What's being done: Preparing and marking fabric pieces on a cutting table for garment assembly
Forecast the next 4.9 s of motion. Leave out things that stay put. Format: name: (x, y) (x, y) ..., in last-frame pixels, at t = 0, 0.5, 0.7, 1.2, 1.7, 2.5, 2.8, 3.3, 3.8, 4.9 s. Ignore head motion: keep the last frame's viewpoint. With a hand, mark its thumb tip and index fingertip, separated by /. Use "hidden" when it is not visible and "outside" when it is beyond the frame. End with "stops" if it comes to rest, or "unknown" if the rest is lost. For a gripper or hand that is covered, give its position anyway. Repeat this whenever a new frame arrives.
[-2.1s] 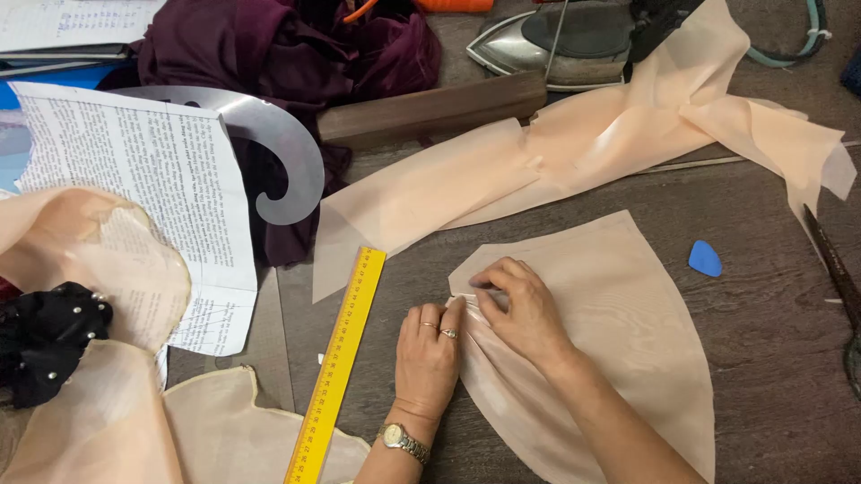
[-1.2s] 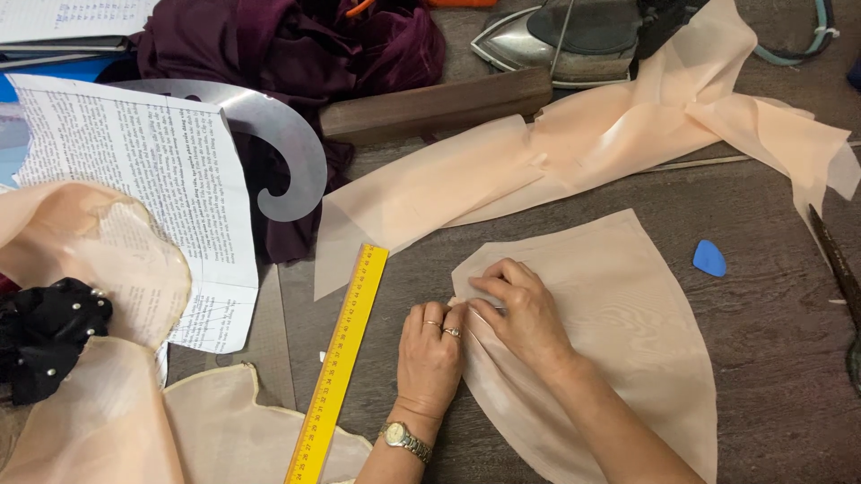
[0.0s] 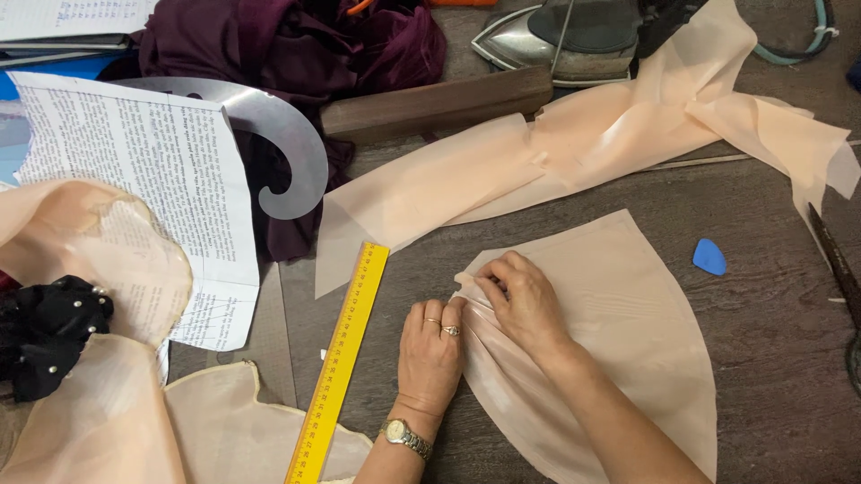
fan-shaped sheer peach fabric panel: (601, 336) (601, 336) (600, 338) (601, 342) (605, 354) (599, 371) (597, 371) (597, 371) (595, 368) (573, 384)
left hand: (454, 317)/(459, 299) (452, 317)/(457, 297) (456, 315)/(462, 295) (457, 311)/(459, 301) (466, 319)/(473, 298) (459, 315)/(473, 299) (455, 313)/(472, 296) (458, 313)/(473, 297) (454, 307)/(465, 290) (421, 397)/(413, 362)
right hand: (477, 278)/(481, 284) (478, 281)/(486, 285) (474, 293)/(480, 296) (479, 291)/(482, 292) (498, 285)/(497, 273) (720, 398)/(728, 388) (708, 404)/(719, 392) (703, 400)/(714, 389) (708, 399)/(715, 387) (705, 395)/(706, 385)

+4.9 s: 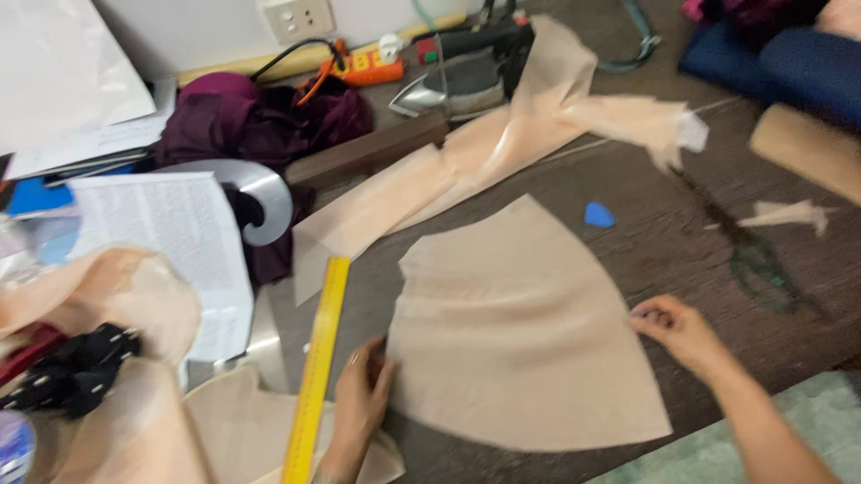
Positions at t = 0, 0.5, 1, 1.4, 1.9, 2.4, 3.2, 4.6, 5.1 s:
fan-shaped sheer peach fabric panel: (518, 333) (516, 330) (508, 321) (508, 321) (508, 321) (508, 321) (508, 321) (506, 319) (513, 323)
small purple tailor's chalk: (655, 317) (641, 265) (627, 213) (541, 260) (417, 328) (421, 321) (437, 306) hidden hidden
left hand: (393, 364)/(383, 339) (415, 421)/(395, 369) (400, 401)/(398, 366) (391, 352)/(389, 351) (403, 337)/(391, 342) stops
right hand: (633, 324)/(633, 316) (603, 234)/(622, 215) (604, 208)/(616, 199) (475, 302)/(475, 301) (418, 338)/(414, 329) (418, 328)/(416, 325) (428, 314)/(431, 308) (417, 313)/(420, 314) (433, 322)/(441, 322)

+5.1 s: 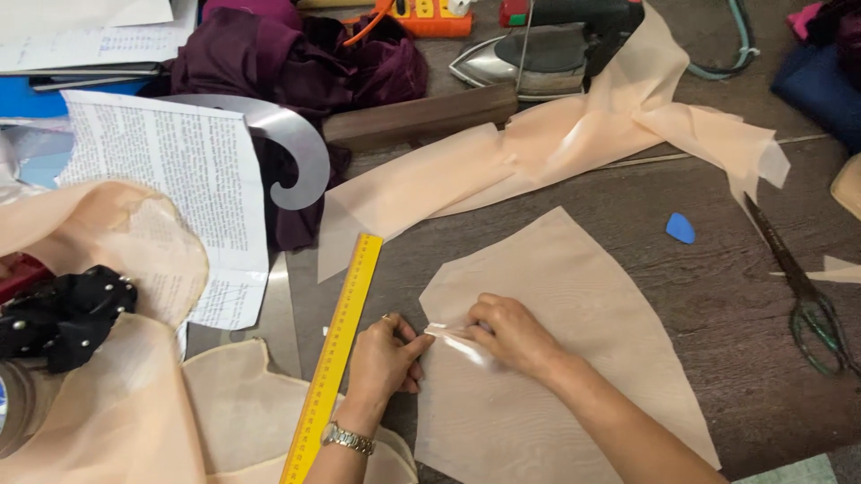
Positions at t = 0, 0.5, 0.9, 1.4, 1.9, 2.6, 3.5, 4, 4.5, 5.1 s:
fan-shaped sheer peach fabric panel: (558, 352) (559, 351) (558, 351) (554, 356) (552, 350) (550, 352) (550, 352) (553, 340) (544, 345) (544, 363)
small purple tailor's chalk: hidden hidden hidden hidden (713, 258) (471, 373) (608, 337) hidden hidden hidden
left hand: (432, 338)/(413, 347) (432, 341)/(418, 345) (431, 342)/(418, 346) (431, 340)/(417, 345) (430, 337)/(412, 346) (444, 405)/(416, 398) (435, 349)/(412, 345) (463, 257)/(445, 241) (465, 275)/(456, 262) (473, 276)/(464, 261)
right hand: (464, 330)/(472, 332) (458, 347)/(448, 328) (468, 332)/(469, 330) (497, 296)/(495, 295) (725, 242)/(731, 254) (468, 367)/(457, 361) (612, 326)/(607, 325) (561, 288)/(559, 280) (516, 266)/(509, 259) (530, 277)/(525, 268)

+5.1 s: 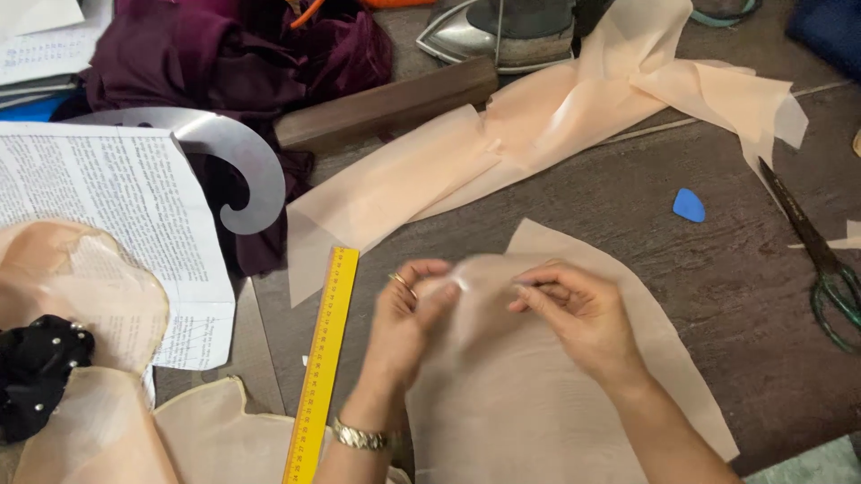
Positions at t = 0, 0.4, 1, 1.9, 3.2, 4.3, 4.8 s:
fan-shaped sheer peach fabric panel: (545, 376) (461, 308) (466, 310) (465, 309) (462, 310) (433, 323) (430, 315)
small purple tailor's chalk: hidden (620, 296) hidden hidden hidden hidden (721, 285)
left hand: (458, 293)/(448, 273) (320, 237)/(285, 214) (365, 466)/(366, 459) (386, 441)/(371, 446) (395, 437)/(392, 434) (486, 413)/(476, 417) (490, 402)/(487, 396)
right hand: (523, 289)/(516, 279) (626, 307)/(624, 296) (573, 372)/(571, 368) (534, 380)/(535, 376) (642, 316)/(647, 315) (578, 364)/(580, 380) (743, 274)/(756, 274)

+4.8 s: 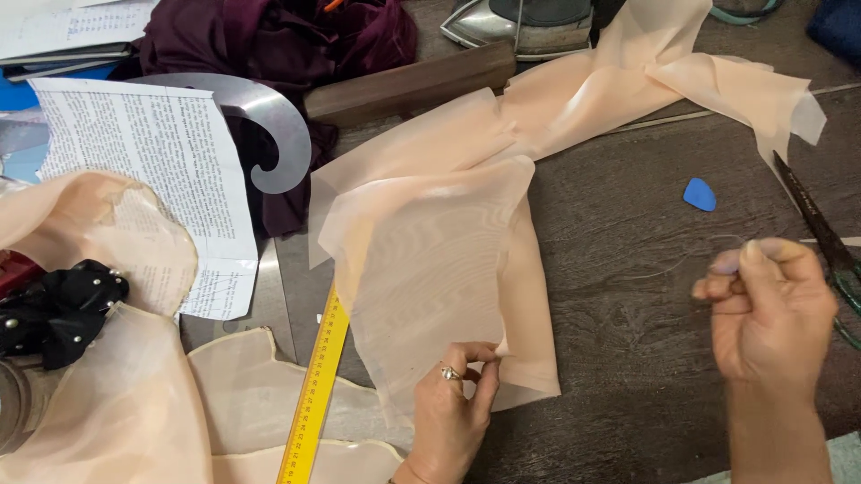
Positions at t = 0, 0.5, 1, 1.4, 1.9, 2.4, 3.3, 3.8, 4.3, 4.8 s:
fan-shaped sheer peach fabric panel: (441, 282) (438, 285) (442, 286) (442, 287) (441, 287) (434, 287) (440, 313) (432, 313) (424, 316) (438, 323)
small purple tailor's chalk: (727, 262) (557, 347) (531, 362) (532, 365) hidden hidden (599, 342) (572, 344) (549, 346) (529, 347)
thin loose thread: (693, 249) hidden hidden hidden hidden hidden hidden (591, 342) hidden hidden
left hand: (493, 363)/(491, 357) (509, 363)/(517, 356) (512, 366)/(513, 367) (511, 392)/(515, 383) (518, 370)/(507, 355) (478, 352)/(470, 346) (562, 368)/(554, 351) (512, 401)/(506, 386) (387, 366)/(404, 341) (460, 377)/(466, 350)
right hand: (748, 251)/(761, 251) (551, 352)/(530, 341) (527, 369)/(517, 355) (524, 372)/(521, 372) (527, 372)/(526, 374) (649, 292)/(635, 288) (607, 318)/(604, 335) (664, 295)/(668, 280) outside (517, 358)/(512, 359)

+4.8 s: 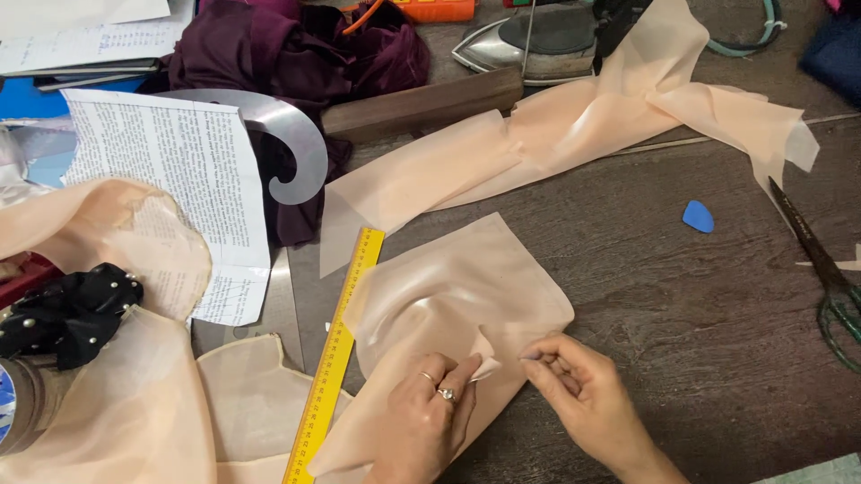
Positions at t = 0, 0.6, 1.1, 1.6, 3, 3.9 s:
fan-shaped sheer peach fabric panel: (451, 329) (450, 330) (440, 337) (441, 337) (401, 332) (445, 311)
small purple tailor's chalk: (538, 356) hidden hidden hidden hidden outside
left hand: (470, 384)/(477, 357) (491, 367)/(523, 323) (515, 375)/(513, 392) (505, 362)/(518, 376) (391, 312)/(390, 308) outside
right hand: (526, 367)/(522, 367) (533, 389)/(526, 395) (531, 371)/(536, 387) (521, 376)/(514, 363) outside outside

